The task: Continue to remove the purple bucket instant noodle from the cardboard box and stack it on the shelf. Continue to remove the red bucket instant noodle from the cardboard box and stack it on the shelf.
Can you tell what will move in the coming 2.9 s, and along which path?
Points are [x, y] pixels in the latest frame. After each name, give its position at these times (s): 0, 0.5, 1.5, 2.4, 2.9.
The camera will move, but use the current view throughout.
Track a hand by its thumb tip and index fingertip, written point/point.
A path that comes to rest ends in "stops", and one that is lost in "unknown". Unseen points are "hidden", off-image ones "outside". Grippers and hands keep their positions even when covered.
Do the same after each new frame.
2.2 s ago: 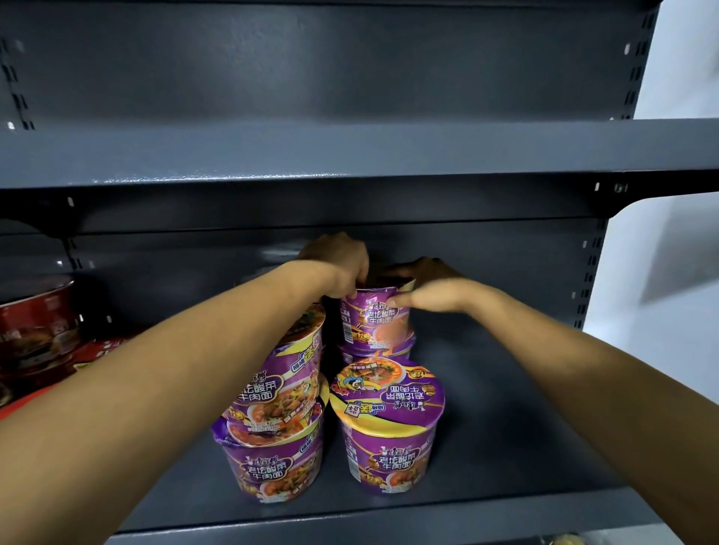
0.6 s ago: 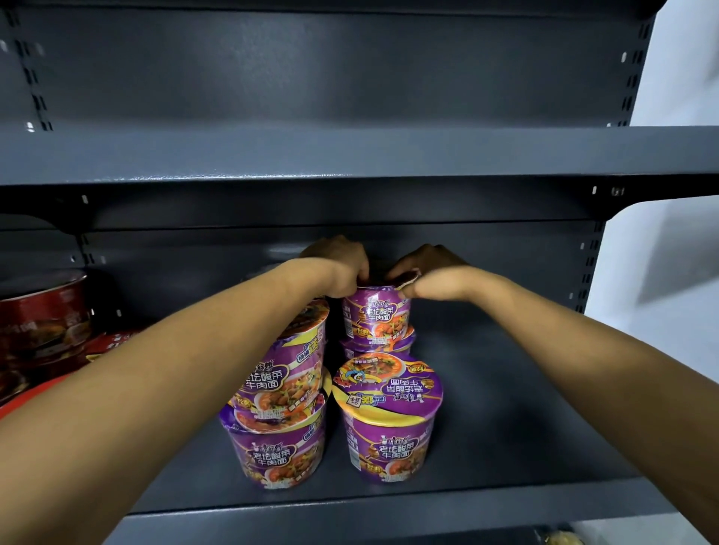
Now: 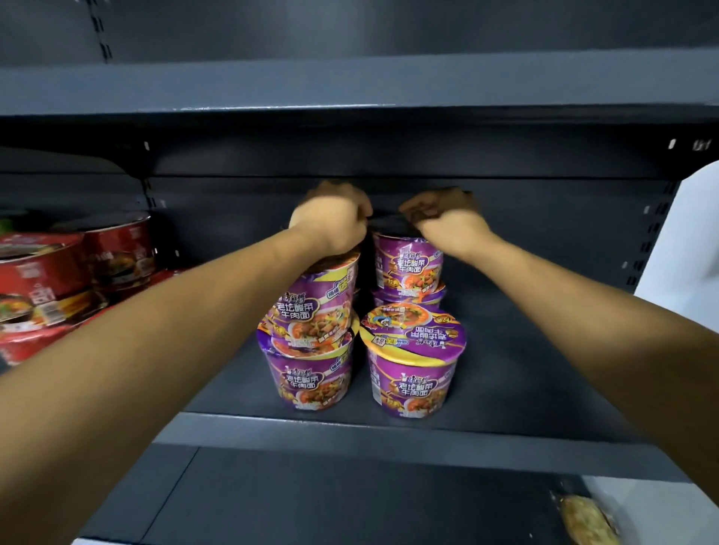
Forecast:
left hand: [364, 213]/[371, 206] [258, 236]/[271, 229] outside outside outside
right hand: [415, 217]/[399, 211] [298, 217]/[292, 221] outside outside outside

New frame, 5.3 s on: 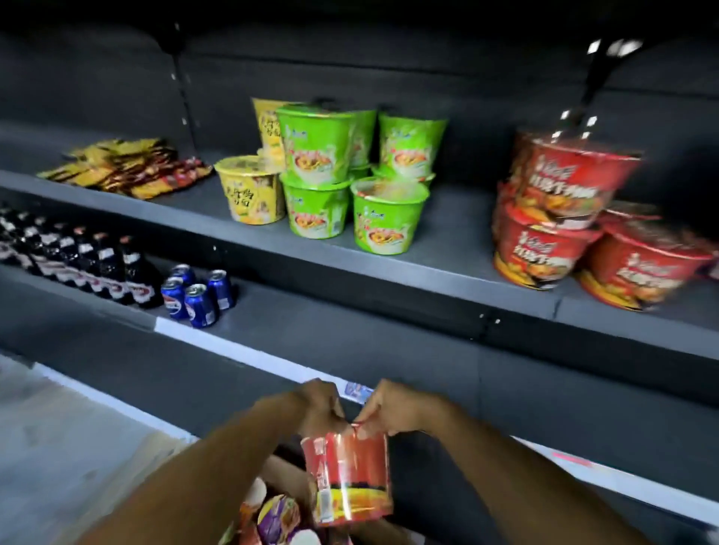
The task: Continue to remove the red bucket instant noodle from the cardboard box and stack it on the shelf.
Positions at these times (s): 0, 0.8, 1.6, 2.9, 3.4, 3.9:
red instant noodle bucket: [348, 474] [581, 375] outside outside [713, 167] [663, 172]
left hand: [351, 423]/[332, 430] [612, 307]/[580, 313] outside outside outside [675, 141]/[667, 148]
right hand: [359, 437]/[355, 429] [605, 307]/[584, 304] outside outside outside [681, 163]/[676, 146]

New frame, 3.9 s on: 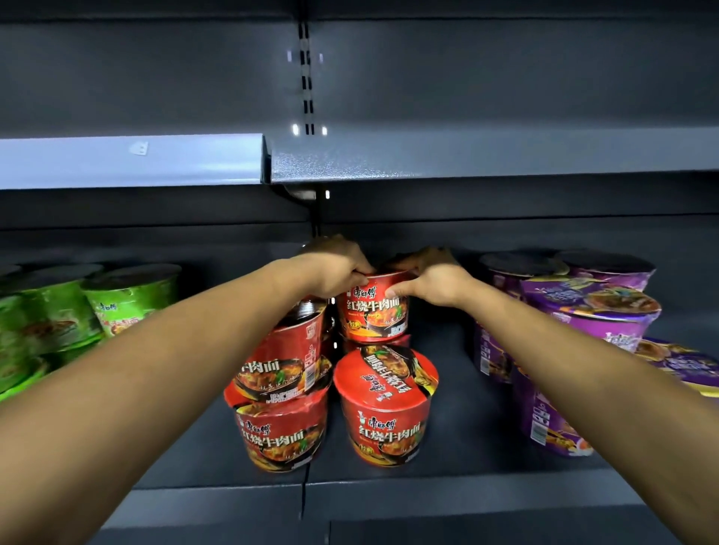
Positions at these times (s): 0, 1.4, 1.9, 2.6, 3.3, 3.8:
red instant noodle bucket: [373, 306] [378, 303] [378, 302] [376, 304] [366, 335] [366, 335]
left hand: [367, 279]/[371, 281] [350, 281]/[353, 274] [350, 285]/[352, 276] [357, 279]/[355, 274] [347, 299]/[347, 289] [362, 413]/[355, 412]
right hand: [384, 296]/[384, 274] [389, 294]/[383, 271] [389, 295]/[383, 270] [380, 289]/[379, 265] [350, 306]/[348, 294] [367, 413]/[367, 420]

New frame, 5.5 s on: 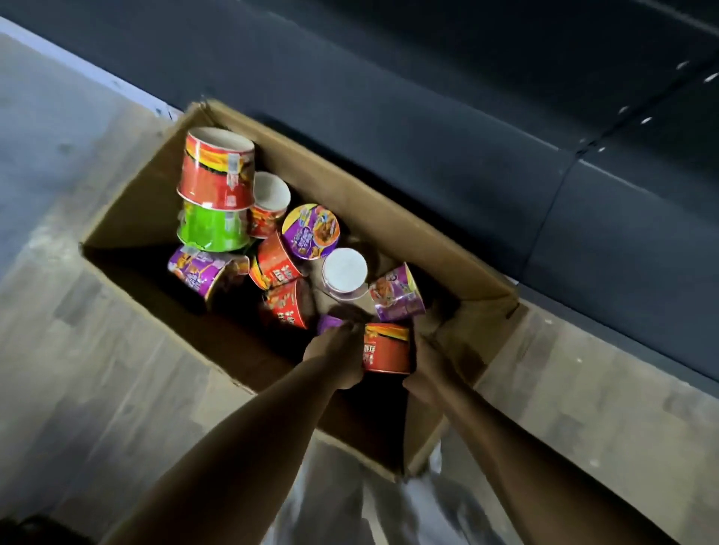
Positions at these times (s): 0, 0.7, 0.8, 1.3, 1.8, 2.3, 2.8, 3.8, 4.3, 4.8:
red instant noodle bucket: [386, 347] [385, 340] [385, 342] [383, 361] [460, 325] hidden hidden hidden hidden hidden
left hand: [356, 369]/[359, 325] [384, 334]/[378, 312] [383, 336]/[380, 313] [390, 360]/[381, 312] [511, 251]/[439, 235] unknown
right hand: [413, 345]/[409, 322] [384, 348]/[398, 311] [384, 346]/[397, 312] [393, 356]/[393, 324] [479, 270]/[474, 250] unknown

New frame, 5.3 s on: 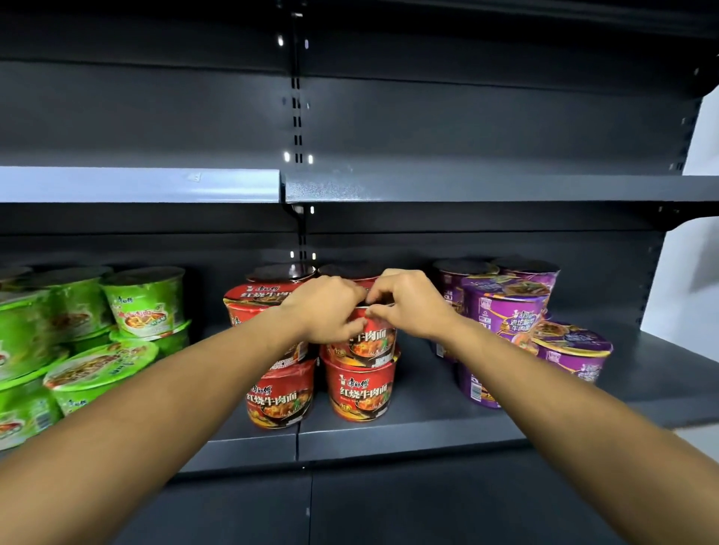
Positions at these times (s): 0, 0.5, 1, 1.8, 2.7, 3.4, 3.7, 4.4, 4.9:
left hand: [368, 317]/[366, 297] [349, 329]/[363, 287] [343, 324]/[360, 281] [344, 324]/[358, 281] [326, 324]/[354, 275] [296, 356]/[315, 312] [207, 389]/[223, 358] outside outside
right hand: [365, 309]/[366, 303] [379, 321]/[362, 290] [383, 320]/[362, 291] [377, 323]/[361, 290] [411, 309]/[380, 278] [397, 343]/[379, 302] [363, 361]/[341, 326] outside outside

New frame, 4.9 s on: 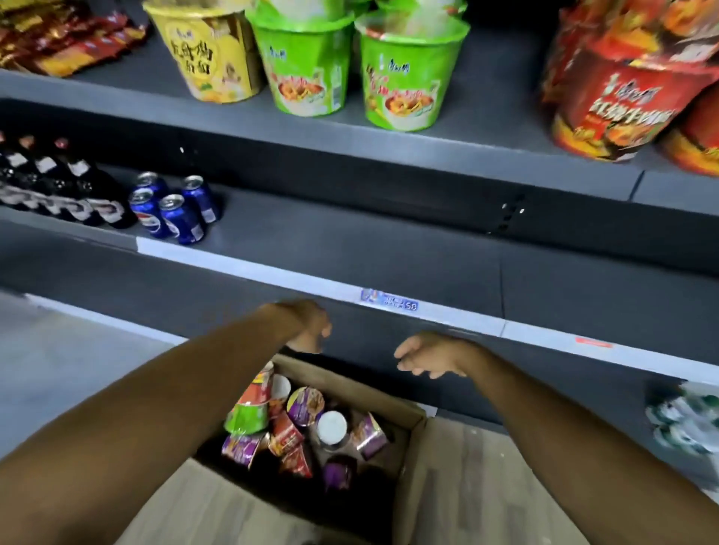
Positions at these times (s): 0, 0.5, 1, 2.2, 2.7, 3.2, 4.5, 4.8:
red instant noodle bucket: [255, 385] [255, 385] [249, 378] [252, 375] [259, 372] [369, 387] outside outside

